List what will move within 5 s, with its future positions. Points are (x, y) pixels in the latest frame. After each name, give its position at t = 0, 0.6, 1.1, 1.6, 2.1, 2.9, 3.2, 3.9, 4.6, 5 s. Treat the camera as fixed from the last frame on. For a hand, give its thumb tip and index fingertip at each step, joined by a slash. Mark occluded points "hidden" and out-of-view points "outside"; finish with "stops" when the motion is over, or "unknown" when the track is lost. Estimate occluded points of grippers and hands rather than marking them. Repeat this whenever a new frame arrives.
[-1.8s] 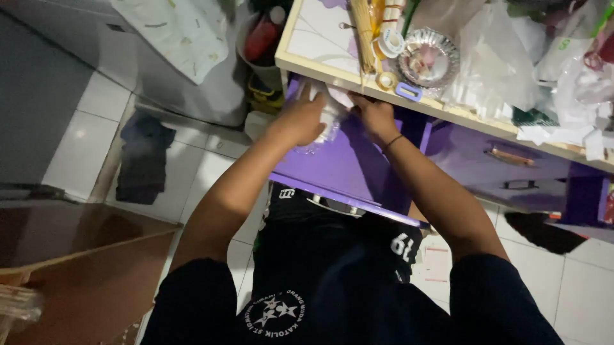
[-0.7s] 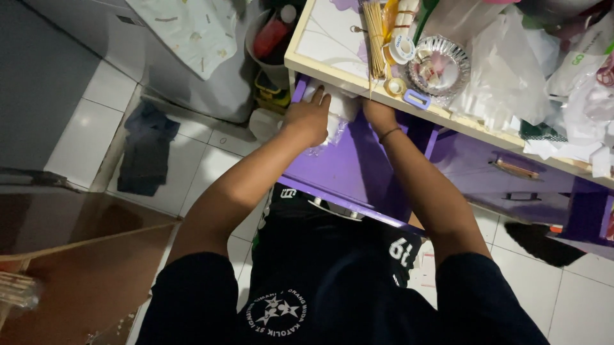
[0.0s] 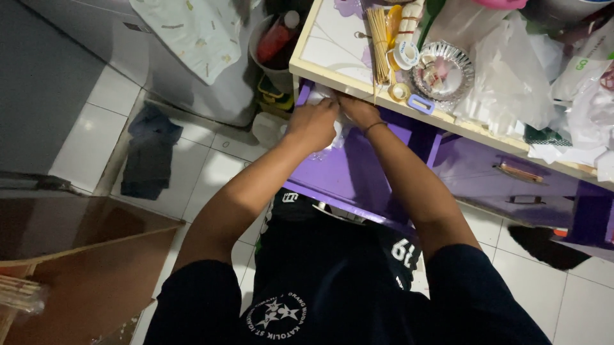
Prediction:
folded white plastic bag pack: (326, 97) (333, 100) (380, 115) stops
bundle of bamboo skewers: (379, 43) (379, 43) (379, 43) (377, 36) (372, 32) (369, 29) (362, 28) (364, 29) (365, 46) (380, 63)
white tape roll: (406, 54) (406, 54) (406, 54) (406, 54) (406, 54) (392, 64) (393, 64) (395, 65) (394, 62) hidden
left hand: (328, 126)/(333, 112) (328, 126)/(328, 108) (364, 132)/(359, 119) (398, 76)/(380, 50) (392, 70)/(372, 37) (374, 65)/(355, 35) (361, 67)/(343, 45) (343, 60)/(343, 27) (321, 79)/(333, 65) (360, 103)/(363, 75)
right hand: (345, 90)/(346, 79) (337, 100)/(336, 93) (371, 148)/(367, 134) (408, 102)/(410, 94) (401, 99)/(403, 96) (394, 92)/(400, 77) (390, 83)/(395, 68) (390, 90)/(397, 69) (385, 83)/(396, 67) (383, 79)/(377, 84)

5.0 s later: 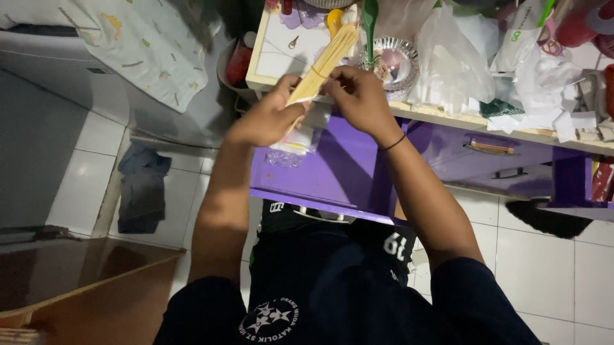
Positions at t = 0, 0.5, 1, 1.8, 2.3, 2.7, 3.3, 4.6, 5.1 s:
bundle of bamboo skewers: (323, 66) (328, 59) (282, 50) (250, 41) (269, 42) (283, 39) (276, 51) stops
single bamboo skewer: hidden (336, 78) (339, 56) (358, 85) (381, 123) (382, 124) (412, 112) hidden (320, 35)
white tape roll: hidden hidden hidden (330, 77) (330, 77) (330, 77) (325, 75) (218, 96) (283, 109)
left hand: (308, 105)/(309, 80) (325, 103)/(328, 75) (302, 85)/(292, 72) (272, 52)/(279, 55) (272, 63)/(255, 57) (286, 62)/(264, 42) (328, 74)/(327, 61) (218, 99)/(204, 75) (283, 114)/(280, 93)
right hand: (326, 80)/(322, 86) (343, 55)/(342, 71) (342, 42)/(340, 38) (359, 68)/(359, 62) (375, 117)/(369, 98) (374, 115)/(373, 98) (380, 121)/(399, 127) (382, 52)/(372, 58) (321, 77)/(325, 60)

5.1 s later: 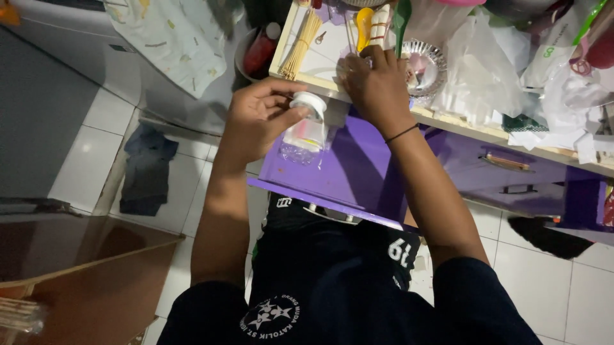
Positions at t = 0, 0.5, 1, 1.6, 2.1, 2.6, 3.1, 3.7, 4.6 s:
single bamboo skewer: (349, 34) (355, 49) stops
white tape roll: (308, 105) (346, 104) (351, 105) (368, 91) (370, 95) (373, 137) (362, 119) (371, 148) (382, 149)
left hand: (308, 111)/(307, 89) (348, 109)/(350, 85) (370, 112)/(362, 105) (356, 74)/(376, 98) (372, 117)/(367, 98) (368, 148)/(367, 141) (359, 135)/(355, 127) (369, 151)/(368, 152) (382, 159)/(384, 147)
right hand: (344, 77)/(350, 60) (361, 121)/(358, 134) (371, 119)/(367, 134) (369, 119)/(364, 134) (374, 122)/(370, 137) (387, 117)/(384, 129) (370, 135)/(376, 146) (381, 129)/(377, 139) (411, 148)/(411, 147)

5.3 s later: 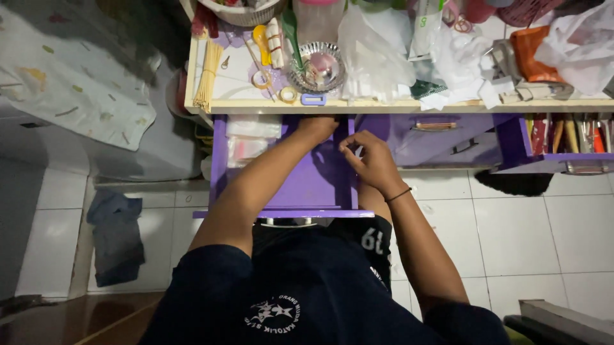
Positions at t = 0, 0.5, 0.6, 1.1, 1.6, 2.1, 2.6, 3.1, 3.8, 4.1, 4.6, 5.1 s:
small yellowish tape roll: (288, 95) (288, 95) (288, 95) (296, 95) (299, 102) (302, 136) (310, 155) hidden hidden hidden hidden hidden
thin clear tape ring: (260, 80) (260, 80) (260, 80) (260, 83) (259, 92) (298, 136) (308, 156) hidden hidden hidden hidden hidden
left hand: (339, 118)/(334, 112) (320, 158)/(314, 156) (295, 133)/(293, 132) (267, 88)/(262, 85) (270, 104)/(252, 84) (303, 145)/(303, 130) (316, 169)/(311, 162) (335, 123)/(325, 115) (339, 118)/(328, 112) (346, 115)/(333, 110) (329, 162)/(321, 139) (304, 166)/(302, 146)
right hand: (341, 149)/(343, 146) (305, 112)/(304, 100) (298, 110)/(296, 97) (294, 104)/(296, 98) (300, 112)/(304, 99) (302, 146)/(298, 120) (348, 145)/(349, 131) (345, 146)/(347, 140) (344, 145)/(346, 141) (348, 148)/(348, 141) (335, 131)/(336, 127) (320, 115)/(319, 106)

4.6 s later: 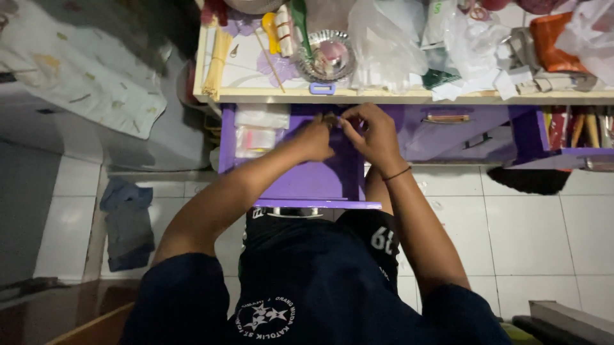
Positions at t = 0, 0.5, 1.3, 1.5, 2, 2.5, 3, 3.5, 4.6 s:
small blue plastic tape cutter: (321, 89) (322, 93) (337, 121) (341, 120) hidden hidden hidden hidden (331, 119)
small clear wrapped packet: (319, 65) (319, 65) (319, 65) (319, 65) (319, 65) (322, 60) (336, 89) (297, 127) (250, 133)
left hand: (336, 154)/(328, 130) (311, 156)/(309, 136) (334, 126)/(336, 128) (342, 125)/(339, 126) (347, 130)/(343, 128) (323, 124)/(311, 130) (310, 116)/(314, 110) (299, 131)/(298, 123) (257, 172)/(255, 171)
right hand: (342, 122)/(344, 117) (328, 104)/(327, 96) (352, 137)/(353, 128) (353, 139)/(356, 126) (347, 118)/(350, 110) (330, 67)/(330, 57) (340, 96)/(347, 89) (309, 144)/(310, 122) (263, 139)/(259, 132)

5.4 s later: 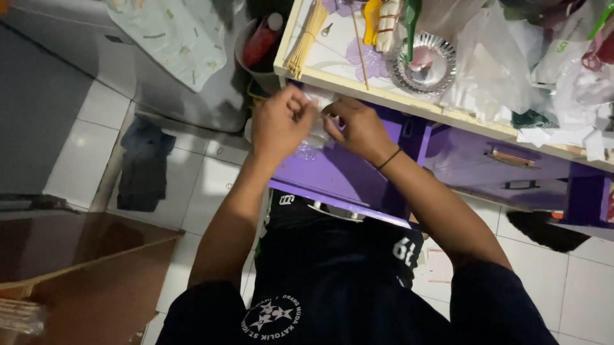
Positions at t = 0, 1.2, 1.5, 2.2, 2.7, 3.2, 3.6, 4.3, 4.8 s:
single bamboo skewer: (360, 49) (351, 48) (356, 45) (353, 38) (352, 29) hidden hidden hidden hidden
green plastic spoon: (412, 21) (412, 21) (412, 21) (412, 21) (412, 21) (412, 21) (411, 33) (395, 26) (421, 37)
yellow plastic spoon: (371, 18) (371, 18) (371, 18) (371, 18) (371, 18) (378, 18) (383, 18) (371, 14) (381, 9)
banded white plastic bundle: (389, 25) (389, 25) (389, 25) (389, 25) (389, 25) (391, 12) hidden hidden (391, 10)
left hand: (313, 107)/(306, 108) (302, 42)/(295, 22) (305, 39)/(297, 19) (345, 54)/(336, 36) (371, 80)/(367, 73) (396, 29)/outside (375, 21)/outside (358, 27)/(354, 10) (391, 26)/outside
right hand: (324, 119)/(327, 114) (381, 87)/(379, 78) (389, 86)/(387, 74) (365, 80)/(376, 89) (407, 91)/(413, 88) (424, 94)/(426, 97) (426, 81)/(430, 83) (424, 40)/(416, 35) (435, 58)/(443, 61)

